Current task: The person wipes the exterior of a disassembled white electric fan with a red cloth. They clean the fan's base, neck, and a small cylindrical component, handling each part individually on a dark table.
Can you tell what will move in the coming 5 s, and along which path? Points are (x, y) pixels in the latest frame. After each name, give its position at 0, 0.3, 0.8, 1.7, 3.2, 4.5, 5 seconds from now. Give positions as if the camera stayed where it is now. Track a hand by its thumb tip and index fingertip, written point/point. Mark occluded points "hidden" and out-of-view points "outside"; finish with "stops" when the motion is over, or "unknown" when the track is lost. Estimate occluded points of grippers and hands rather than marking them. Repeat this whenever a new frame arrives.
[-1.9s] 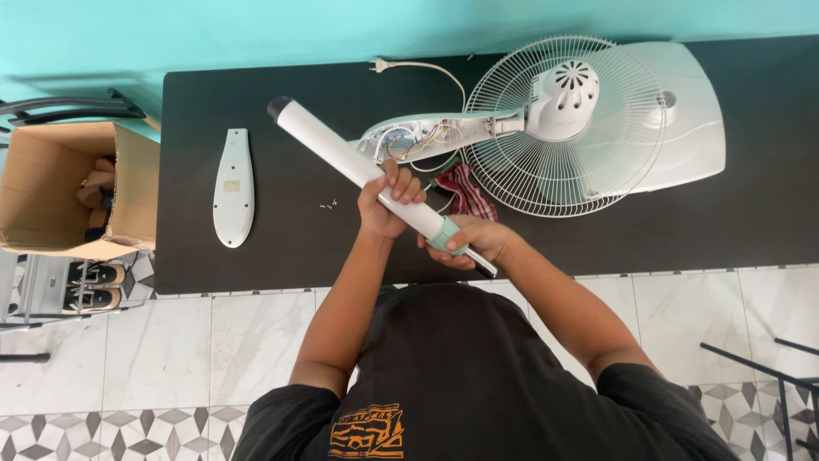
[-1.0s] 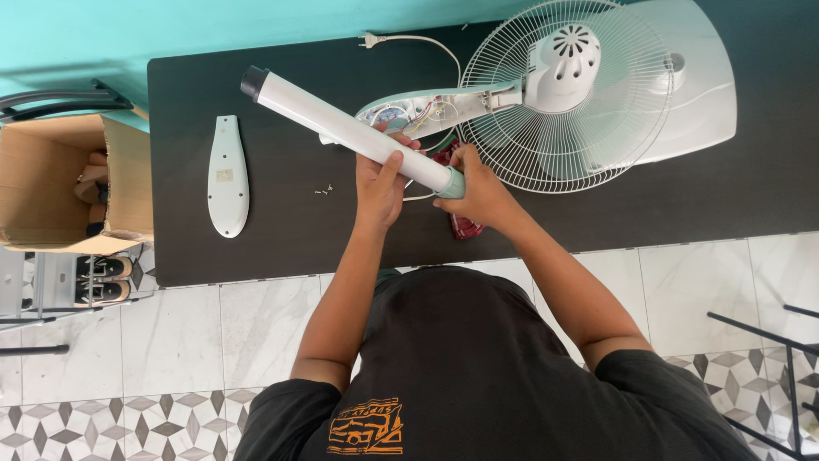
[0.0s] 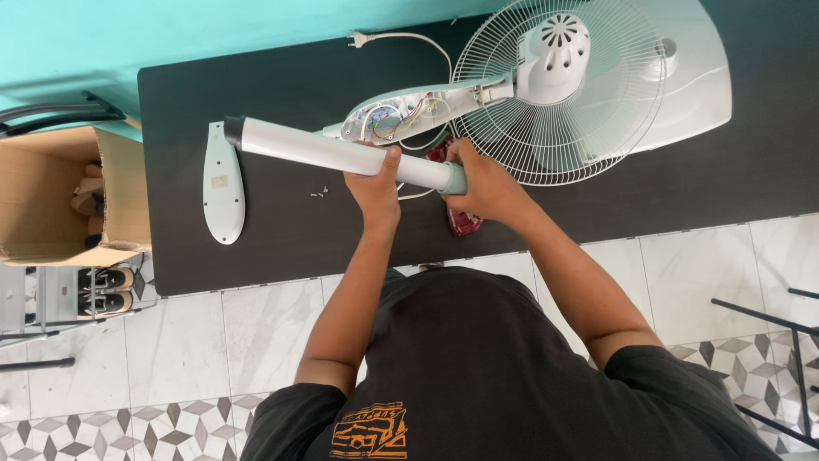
white fan stand pole: (346, 156) (349, 155) (350, 161) (344, 165) (353, 151) (342, 199) (373, 217)
mint green plastic collar: (456, 179) (465, 178) (457, 175) (452, 171) (455, 178) (505, 156) (490, 177)
left hand: (396, 148)/(374, 143) (382, 155)/(372, 146) (364, 158)/(365, 152) (357, 157)/(357, 152) (362, 157)/(361, 149) (332, 199)/(337, 195) (366, 207)/(377, 209)
right hand: (443, 198)/(450, 156) (452, 193)/(451, 146) (462, 177)/(462, 170) (480, 178)/(474, 157) (480, 172)/(463, 177) (504, 181)/(499, 144) (489, 198)/(485, 165)

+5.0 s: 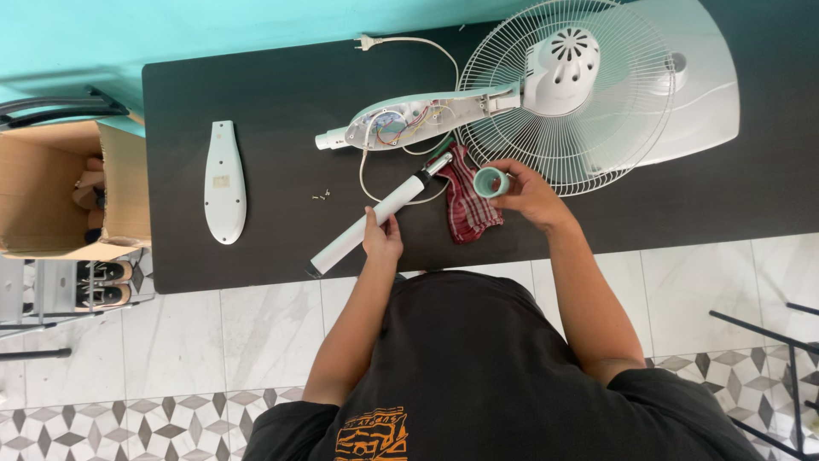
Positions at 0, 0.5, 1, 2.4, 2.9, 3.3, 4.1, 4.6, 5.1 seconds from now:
white fan stand pole: (371, 223) (388, 196) (365, 197) stops
mint green plastic collar: (490, 183) (489, 187) (442, 217) (414, 183) (396, 194) (406, 209) (410, 219) (412, 190) (410, 207)
red plaid cloth: (467, 202) (467, 202) (467, 202) (419, 207) (410, 213) (406, 214) (388, 242) (390, 256) (389, 262)
left hand: (365, 207)/(376, 209) (385, 181)/(396, 180) (421, 199)/(440, 201) (419, 187)/(404, 161) (393, 181)/(392, 167) (430, 201)/(433, 186) (414, 201)/(416, 200) (393, 180)/(401, 168) (406, 192)/(398, 180)
right hand: (489, 205)/(486, 171) (485, 202)/(484, 170) (445, 232)/(446, 201) (439, 218)/(435, 186) (445, 210)/(445, 180) (445, 213)/(459, 176) (427, 233)/(411, 194) (439, 232)/(432, 202) (426, 244)/(413, 220)

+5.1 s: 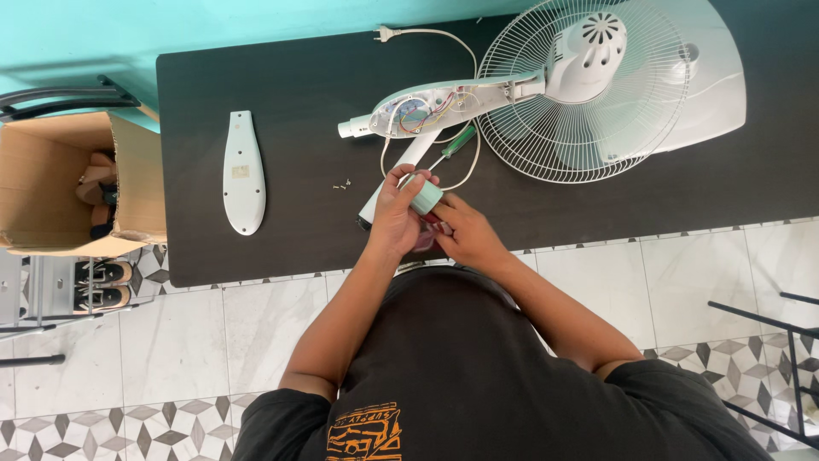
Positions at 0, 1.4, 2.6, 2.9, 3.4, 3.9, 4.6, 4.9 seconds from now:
mint green plastic collar: (424, 195) (434, 188) (445, 189) (442, 194) (443, 195) (447, 193) (450, 189) (444, 190)
red plaid cloth: (429, 230) (446, 248) (443, 234) (449, 229) (449, 232) (451, 241) (458, 247) (448, 224)
left hand: (421, 179)/(412, 168) (437, 202)/(429, 165) (444, 208)/(438, 165) (443, 201)/(445, 173) (443, 203)/(444, 173) (446, 208)/(442, 167) (449, 211)/(442, 167) (441, 202)/(440, 168)
right hand: (438, 232)/(427, 207) (439, 212)/(436, 200) (449, 218)/(449, 196) (454, 221)/(450, 201) (454, 223)/(452, 203) (457, 216)/(452, 201) (460, 210)/(455, 194) (451, 219)/(451, 201)

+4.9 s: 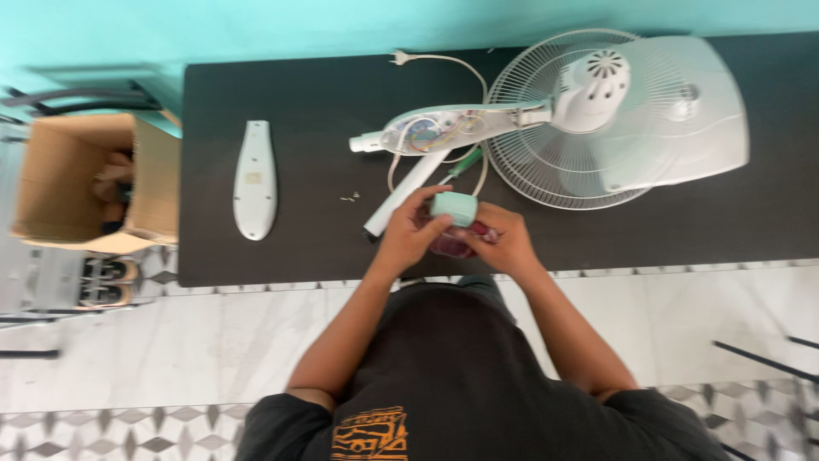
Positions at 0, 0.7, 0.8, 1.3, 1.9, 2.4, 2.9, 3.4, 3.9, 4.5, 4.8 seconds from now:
mint green plastic collar: (454, 209) (460, 214) (459, 213) (459, 213) (456, 211) (457, 213) (447, 218) (438, 201) (443, 207) stops
red plaid cloth: (457, 241) (467, 267) (464, 256) (463, 266) (464, 268) (466, 273) (451, 255) (469, 230) (461, 238) stops
left hand: (452, 219)/(452, 188) (461, 231)/(457, 190) (460, 230)/(454, 187) (458, 236)/(451, 189) (456, 232)/(448, 188) (461, 236)/(453, 189) (456, 233)/(451, 197) (439, 213)/(435, 184) (429, 207)/(450, 191) (428, 200)/(457, 190) (431, 199)/(453, 193)
right hand: (461, 236)/(461, 219) (467, 236)/(462, 222) (464, 236)/(463, 227) (467, 236)/(461, 220) (469, 230)/(463, 221) (471, 229)/(462, 222) (454, 245)/(451, 225) (481, 218)/(479, 190) (470, 249)/(448, 218) stops

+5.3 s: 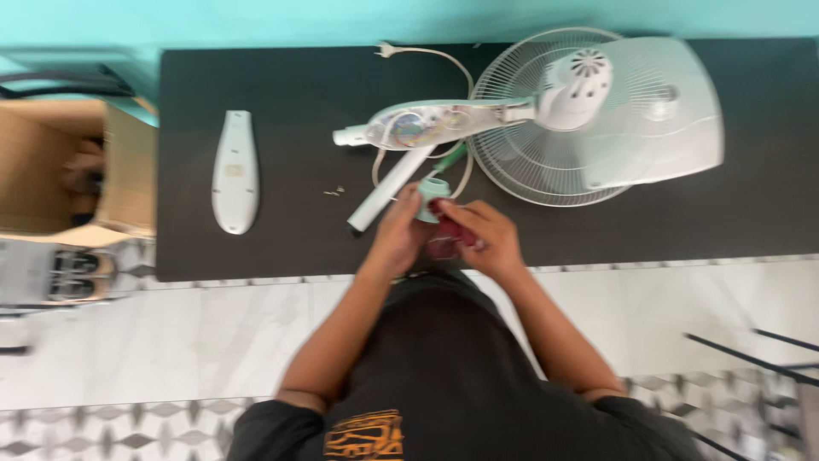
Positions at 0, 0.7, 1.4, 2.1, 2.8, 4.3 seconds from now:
red plaid cloth: (449, 232) (455, 239) (461, 235) (470, 229) (464, 239) (465, 231)
left hand: (418, 196)/(434, 188) (414, 190)/(440, 186) (427, 195)/(448, 191) (421, 196)/(441, 190) (416, 201)/(438, 194) (427, 218)/(435, 186)
right hand: (462, 240)/(446, 205) (457, 248)/(444, 217) (465, 244)/(455, 217) (466, 239)/(465, 205) (467, 244)/(457, 210) (474, 234)/(467, 197)

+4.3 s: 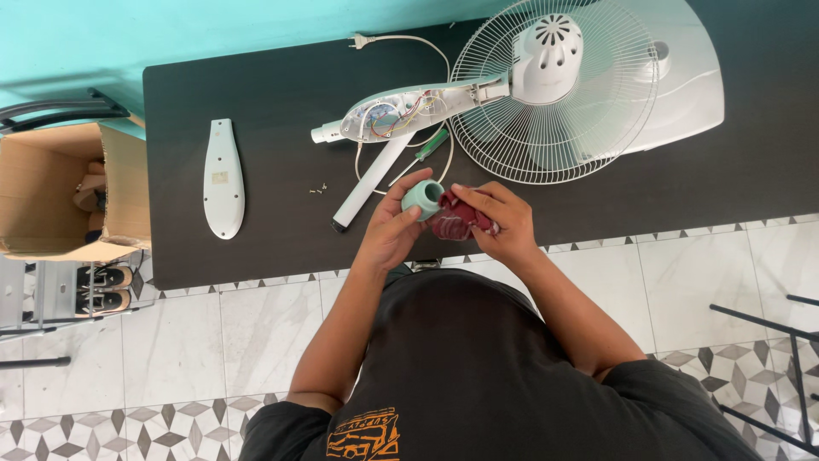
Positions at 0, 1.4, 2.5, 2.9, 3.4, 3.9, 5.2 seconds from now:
mint green plastic collar: (422, 200) (421, 198) (428, 207) (431, 221) (433, 208) (437, 197) (423, 205)
red plaid cloth: (459, 216) (446, 227) (458, 222) (456, 228) (461, 210) (464, 231) (466, 216)
left hand: (418, 208)/(426, 173) (431, 218)/(415, 174) (434, 228)/(428, 186) (446, 237)/(443, 191) (443, 219)/(434, 184) (429, 205)/(437, 178) (413, 212)/(425, 179)
right hand: (471, 218)/(457, 182) (459, 236)/(436, 205) (469, 232)/(452, 197) (463, 238)/(437, 203) (469, 221)/(450, 183) (475, 236)/(448, 204) (474, 215)/(465, 179)

